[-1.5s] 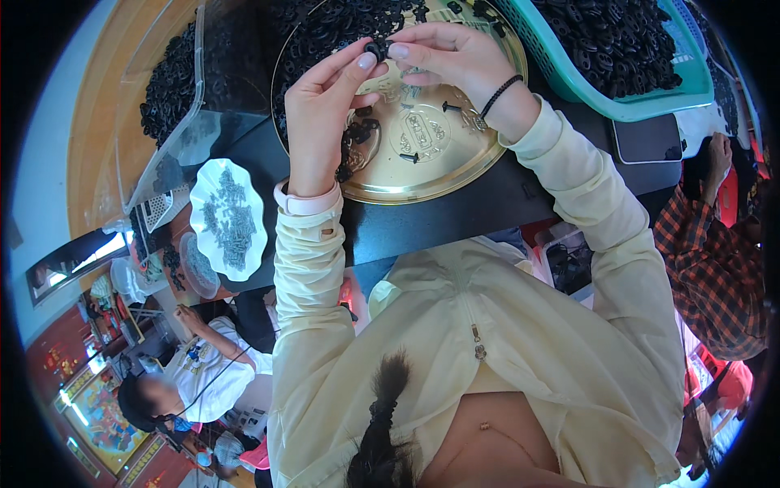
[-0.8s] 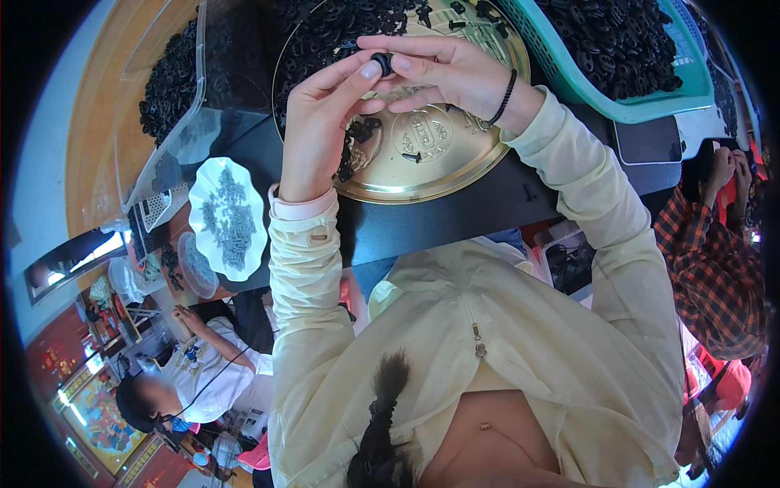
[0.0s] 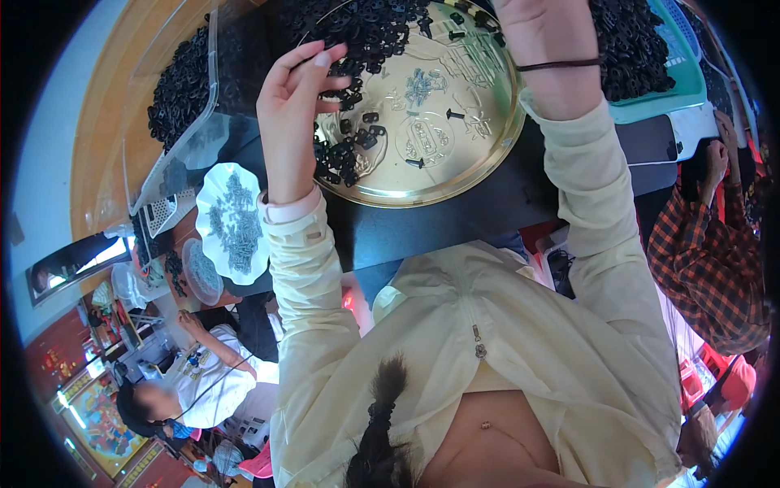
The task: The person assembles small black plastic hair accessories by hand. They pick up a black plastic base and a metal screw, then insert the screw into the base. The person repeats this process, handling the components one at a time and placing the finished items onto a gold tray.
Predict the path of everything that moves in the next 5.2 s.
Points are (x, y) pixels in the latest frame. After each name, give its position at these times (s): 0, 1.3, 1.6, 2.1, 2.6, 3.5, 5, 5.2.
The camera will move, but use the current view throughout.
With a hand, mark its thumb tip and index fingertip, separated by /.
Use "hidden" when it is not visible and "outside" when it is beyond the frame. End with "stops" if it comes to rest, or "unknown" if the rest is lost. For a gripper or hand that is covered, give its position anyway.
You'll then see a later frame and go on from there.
small black plastic insert: hidden (428, 16) (404, 45) (396, 55) (391, 65) (401, 61) (396, 63) (395, 67)
black plastic base: hidden hidden hidden hidden hidden (316, 80) (383, 65) (383, 68)
left hand: (330, 62)/(331, 48) (380, 80)/(376, 74) (374, 76)/(367, 70) (378, 73)/(370, 58) (384, 75)/(376, 62) (338, 69)/(327, 57) (379, 74)/(377, 54) (377, 73)/(378, 57)
right hand: outside (438, 14)/(423, 4) (412, 44)/(403, 36) (405, 56)/(396, 47) (400, 68)/(392, 56) (408, 66)/(400, 56) (406, 66)/(396, 53) (404, 72)/(395, 61)

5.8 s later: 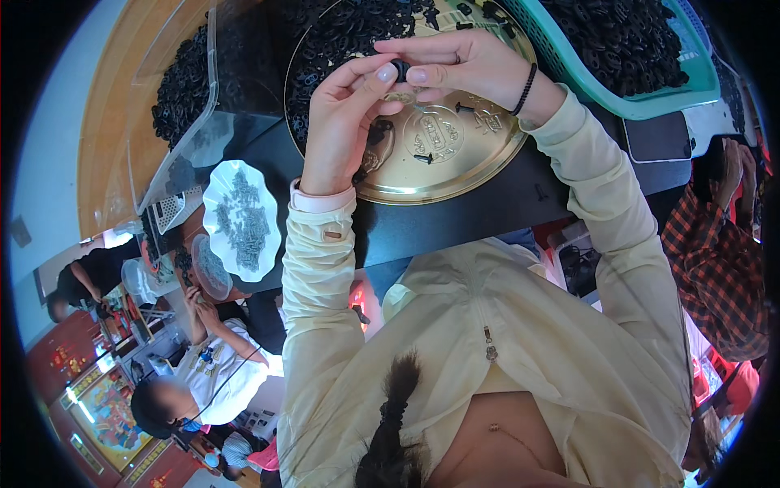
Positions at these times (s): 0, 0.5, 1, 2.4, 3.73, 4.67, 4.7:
small black plastic insert: (405, 71) (394, 47) hidden hidden hidden hidden hidden
black plastic base: (396, 70) (386, 48) hidden hidden hidden hidden hidden
small black plastic insert: hidden hidden (356, 69) (407, 53) stops
black plastic base: hidden hidden hidden hidden (337, 49) (380, 56) (379, 56)
left hand: (380, 71)/(391, 57) (364, 52)/(375, 41) (360, 72)/(354, 60) (395, 63)/(389, 52) (341, 51)/(335, 35) (372, 65)/(381, 55) (372, 64)/(379, 55)
right hand: (409, 76)/(379, 48) (402, 56)/(376, 26) outside (414, 51)/(405, 45) stops

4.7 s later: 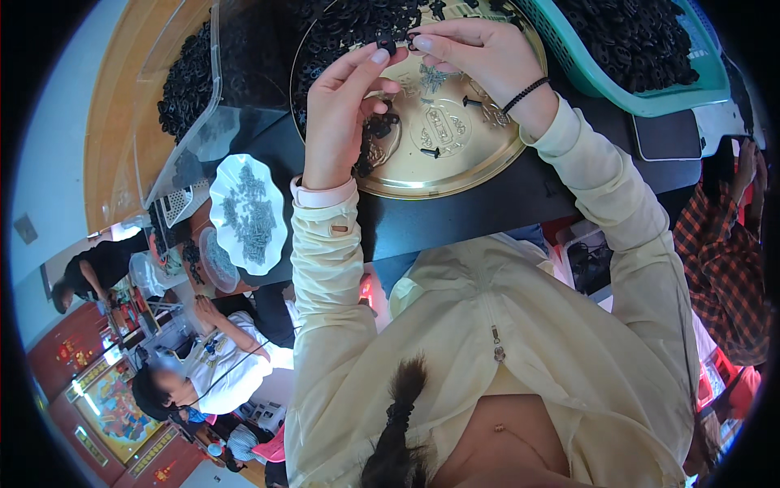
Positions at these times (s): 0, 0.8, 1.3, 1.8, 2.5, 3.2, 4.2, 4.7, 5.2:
small black plastic insert: (412, 41) (413, 46) (405, 51) (406, 57) hidden hidden hidden hidden hidden
small black plastic insert: hidden hidden hidden hidden hidden (399, 39) (420, 29) (410, 52) (414, 65)
tiny metal spring: hidden hidden hidden hidden hidden hidden hidden (402, 55) (411, 71)
left hand: (379, 56)/(387, 47) (392, 60)/(389, 39) (375, 55)/(388, 41) (381, 57)/(390, 42) (343, 45)/(351, 35) (395, 52)/(392, 44) (410, 78)/(402, 72) (399, 65)/(376, 51) (404, 76)/(384, 71)
right hand: (426, 44)/(417, 33) (428, 50)/(420, 38) (413, 51)/(399, 38) (410, 59)/(379, 36) outside (409, 35)/(396, 27) (431, 26)/(418, 18) (417, 53)/(411, 49) (420, 69)/(415, 61)

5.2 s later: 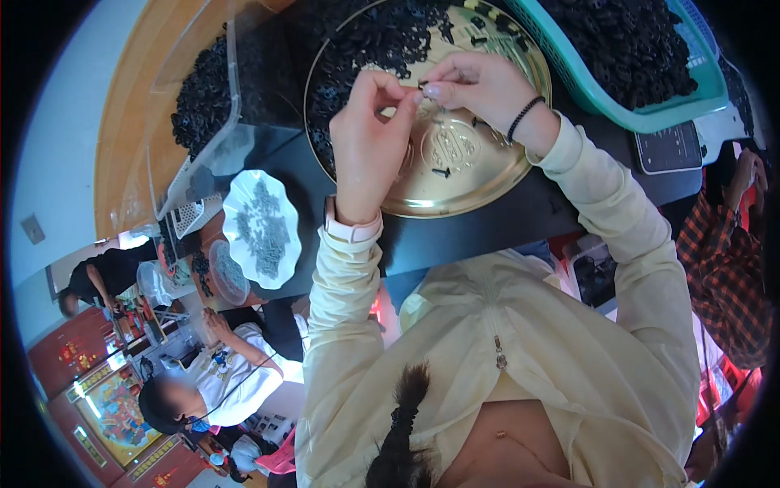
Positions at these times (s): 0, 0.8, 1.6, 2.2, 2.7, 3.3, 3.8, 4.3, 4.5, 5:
small black plastic insert: (423, 87) (421, 66) (422, 68) (419, 70) (419, 70) (412, 79) hidden hidden hidden hidden
black plastic base: hidden (388, 71) (403, 76) (399, 75) (401, 72) (404, 79) hidden hidden hidden hidden
small black plastic insert: hidden hidden hidden hidden hidden hidden hidden (385, 79) (410, 58) (446, 33)
left hand: (414, 98)/(395, 93) (383, 74)/(389, 61) (395, 87)/(394, 68) (399, 86)/(387, 62) (402, 80)/(376, 52) (392, 91)/(398, 72) (359, 60)/(364, 46) (395, 74)/(387, 66) (402, 65)/(403, 63) (426, 104)/(421, 96)
right hand: (429, 91)/(424, 82) (431, 69)/(421, 58) (431, 69)/(423, 59) (430, 74)/(422, 61) (431, 71)/(421, 60) (419, 78)/(396, 59) outside (448, 13)/(427, 2) (431, 59)/(418, 46) (449, 32)/(445, 27)

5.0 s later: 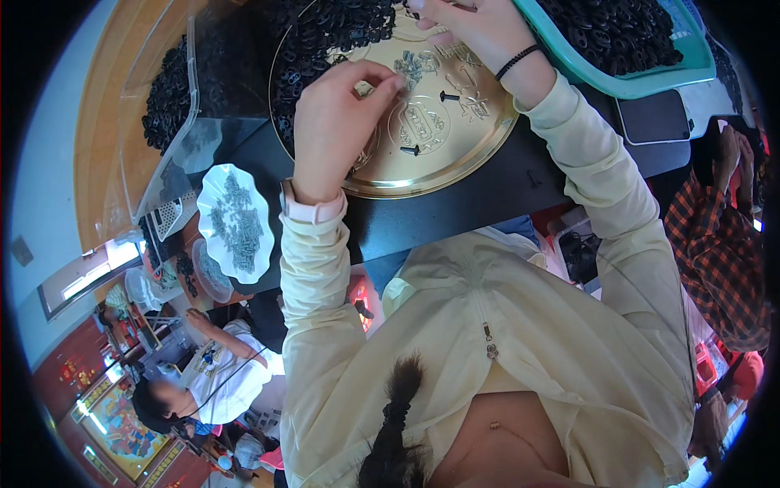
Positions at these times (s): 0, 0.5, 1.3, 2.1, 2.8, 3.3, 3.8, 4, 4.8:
small black plastic insert: (409, 7) (392, 33) (392, 63) (400, 29) (392, 32) (390, 40) (383, 62) (380, 55) hidden
black plastic base: hidden hidden hidden (348, 34) (365, 37) (377, 43) (371, 63) (368, 55) (366, 50)
tiny metal spring: hidden (380, 48) (389, 67) hidden hidden hidden hidden hidden hidden
left hand: (392, 81)/(386, 73) (380, 62)/(366, 53) (382, 70)/(358, 64) (355, 36)/(342, 29) (353, 51)/(363, 44) (367, 52)/(377, 47) (361, 70)/(375, 61) (363, 66)/(374, 55) (358, 64)/(376, 53)
right hand: (413, 6)/(408, 2) (405, 37)/(397, 24) (400, 62)/(394, 53) (405, 31)/(402, 24) (400, 37)/(396, 27) (399, 45)/(393, 35) (390, 65)/(358, 46) (389, 60)/(360, 41) (377, 61)/(346, 46)

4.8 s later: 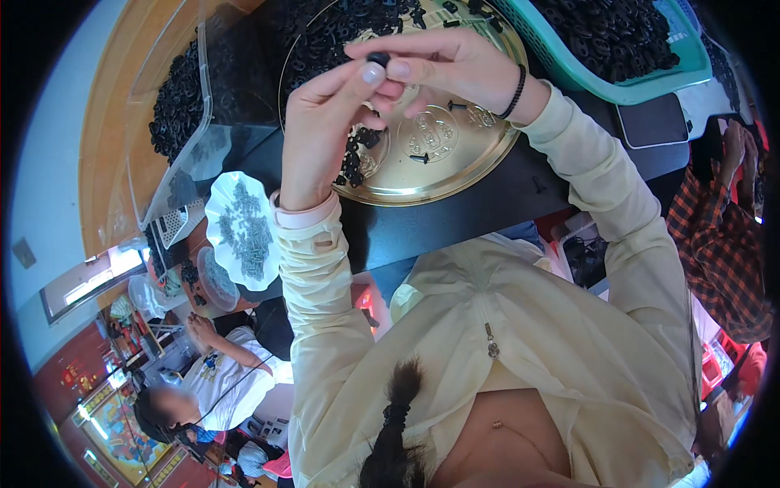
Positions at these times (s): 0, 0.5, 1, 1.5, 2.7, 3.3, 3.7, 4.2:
small black plastic insert: hidden (400, 43) (397, 40) hidden (406, 55) (430, 14) (427, 17) (412, 47)
left hand: (370, 74)/(387, 63) (407, 105)/(406, 91) (393, 94)/(391, 81) (416, 100)/(416, 86) (385, 69)/(381, 55) (449, 78)/(443, 65) (449, 68)/(439, 56) (399, 62)/(390, 57)
right hand: (389, 71)/(358, 56) outside (403, 39)/(396, 33) outside (413, 57)/(395, 48) (432, 13)/(430, 5) (431, 21)/(425, 8) (424, 51)/(415, 41)

